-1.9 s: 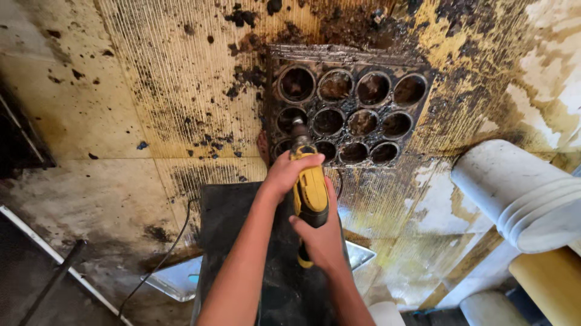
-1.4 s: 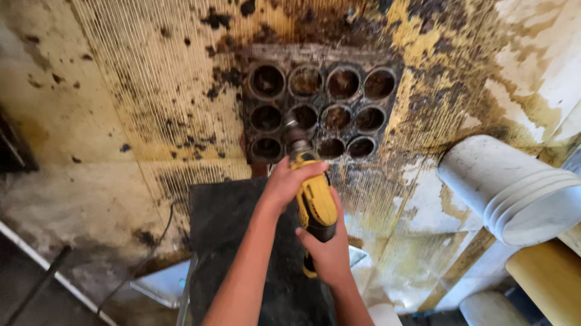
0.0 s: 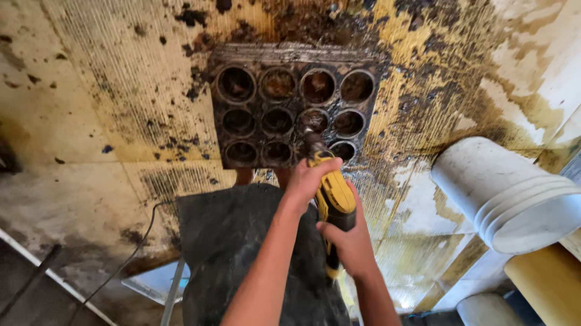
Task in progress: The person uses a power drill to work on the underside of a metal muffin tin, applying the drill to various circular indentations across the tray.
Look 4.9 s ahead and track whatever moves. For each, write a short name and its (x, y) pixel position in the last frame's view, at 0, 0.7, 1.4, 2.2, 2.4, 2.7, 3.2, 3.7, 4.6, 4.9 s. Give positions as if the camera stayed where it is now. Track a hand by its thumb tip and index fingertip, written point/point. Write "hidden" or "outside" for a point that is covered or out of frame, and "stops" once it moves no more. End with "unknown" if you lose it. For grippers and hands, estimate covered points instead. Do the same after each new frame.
left hand: (339, 158)/(337, 164) (336, 144)/(335, 149) (342, 156)/(338, 160) (375, 164)/(365, 166) (374, 153)/(368, 158) (371, 153)/(364, 160) (370, 158)/(364, 167) (380, 119)/(376, 129) (387, 124)/(378, 133) (393, 149)/(368, 149)
right hand: (322, 222)/(348, 178) (318, 208)/(344, 165) (322, 216)/(349, 177) (354, 229)/(379, 184) (360, 214)/(381, 174) (355, 211)/(371, 181) (354, 220)/(377, 181) (370, 177)/(387, 144) (368, 175)/(375, 159) (375, 207)/(379, 189)

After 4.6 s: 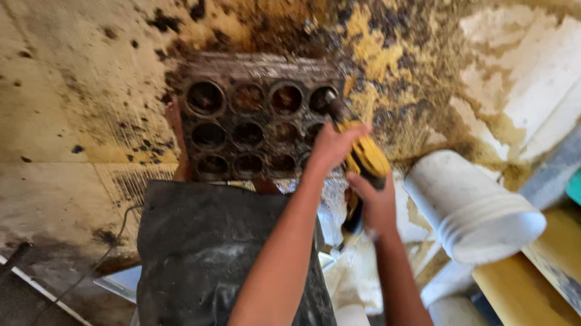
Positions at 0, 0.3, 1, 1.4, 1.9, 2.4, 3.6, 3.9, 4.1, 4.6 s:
left hand: (364, 128)/(356, 137) (369, 152)/(346, 152) (342, 129)/(324, 132) (343, 130)/(335, 138) (342, 139)/(331, 147) (327, 148)/(313, 153) (322, 124)/(307, 134) (316, 123)/(310, 137) (312, 127)/(309, 141) (311, 130)/(307, 141)
right hand: (346, 177)/(352, 161) (351, 207)/(355, 190) (322, 181)/(324, 172) (328, 180)/(327, 174) (323, 187)/(326, 177) (315, 202)/(327, 176) (314, 175)/(312, 172) (308, 173)/(309, 165) (302, 176)/(304, 165) (292, 176)/(296, 169)

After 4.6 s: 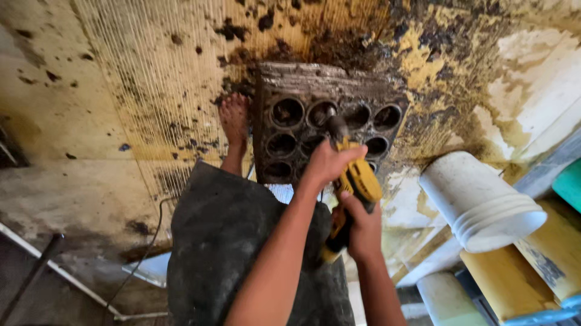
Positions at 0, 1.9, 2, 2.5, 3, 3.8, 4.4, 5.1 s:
copper-toned metal muffin tin: hidden hidden outside outside (58, 146) (341, 118) (370, 141) (370, 141)
left hand: (359, 150)/(349, 157) (290, 125)/(287, 146) (244, 110)/(256, 127) outside (106, 230)/(109, 228) (260, 113)/(243, 93) (359, 176)/(335, 173) (394, 184)/(380, 183)
right hand: (343, 196)/(342, 186) (332, 171)/(302, 161) (321, 171)/(320, 139) (321, 165)/(332, 129) (398, 186)/(391, 149) (395, 233)/(398, 210) (385, 225)/(391, 202) (390, 230)/(396, 200)

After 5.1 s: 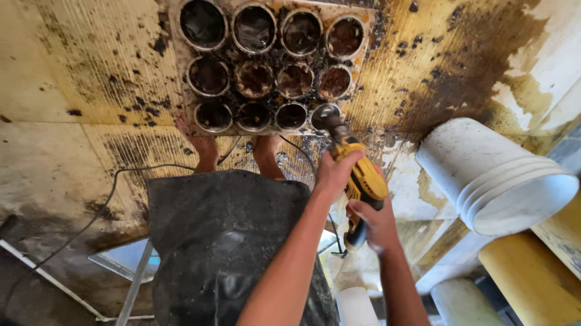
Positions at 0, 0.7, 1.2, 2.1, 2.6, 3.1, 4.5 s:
left hand: (358, 153)/(346, 155) (359, 159)/(346, 165) (354, 157)/(348, 160) (334, 156)/(330, 154) (347, 151)/(332, 149) (347, 155)/(323, 150) (354, 167)/(354, 162)
right hand: (349, 205)/(360, 170) (355, 206)/(352, 189) (352, 202)/(363, 169) (331, 210)/(345, 167) (337, 204)/(344, 181) (338, 201)/(336, 185) (341, 220)/(362, 180)

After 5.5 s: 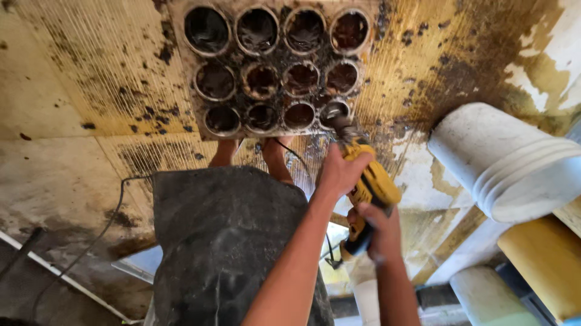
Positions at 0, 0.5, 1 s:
left hand: (370, 155)/(347, 152) (365, 159)/(340, 155) (297, 167)/(296, 159)
right hand: (358, 202)/(356, 187) (358, 210)/(356, 192) (283, 222)/(309, 177)

